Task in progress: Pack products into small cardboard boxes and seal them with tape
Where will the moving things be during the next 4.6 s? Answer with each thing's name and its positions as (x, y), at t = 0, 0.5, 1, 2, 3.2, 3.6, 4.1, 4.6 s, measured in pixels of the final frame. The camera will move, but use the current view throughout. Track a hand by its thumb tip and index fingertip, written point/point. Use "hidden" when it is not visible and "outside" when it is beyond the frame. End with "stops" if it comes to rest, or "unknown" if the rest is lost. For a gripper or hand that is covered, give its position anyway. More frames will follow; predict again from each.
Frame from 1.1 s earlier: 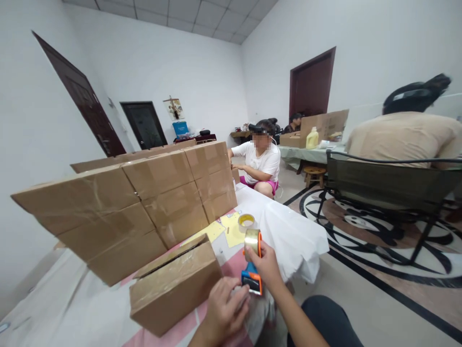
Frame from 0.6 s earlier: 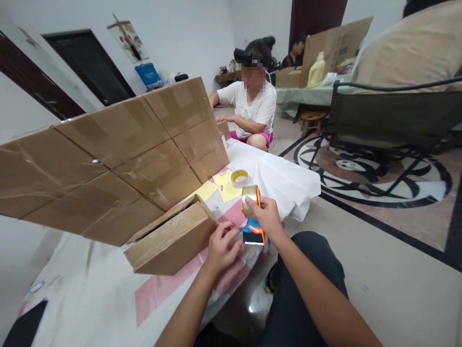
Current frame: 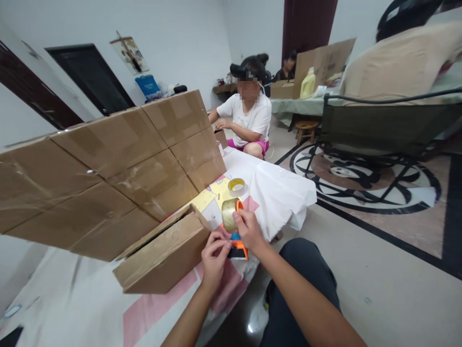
orange and blue tape dispenser: (234, 228) (239, 217) (259, 208) (258, 204) (265, 209) (259, 204) (257, 212) (275, 207)
strip of clear tape: hidden (232, 231) (258, 247) (245, 241) (245, 239) (237, 232) (237, 244) (235, 243)
left hand: (229, 242)/(231, 248) (234, 242)/(231, 252) (251, 258)/(246, 270) (242, 250)/(236, 262) (237, 244)/(229, 258) (226, 240)/(220, 255) (232, 240)/(225, 254) (229, 236)/(224, 248)
right hand: (232, 213)/(239, 226) (242, 204)/(245, 218) (266, 190)/(265, 202) (260, 190)/(261, 198) (273, 196)/(267, 199) (261, 198)/(258, 204) (268, 195)/(262, 194) (290, 185)/(278, 190)

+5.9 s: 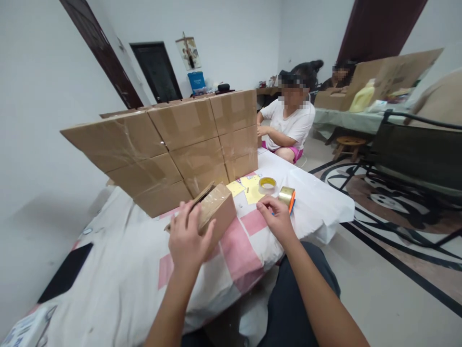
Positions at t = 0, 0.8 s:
small cardboard box: (206, 218) (210, 232)
strip of clear tape: (254, 208) (203, 213)
left hand: (211, 223)/(202, 208) (204, 243)/(205, 221)
right hand: (259, 203)/(260, 211) (203, 209)/(209, 216)

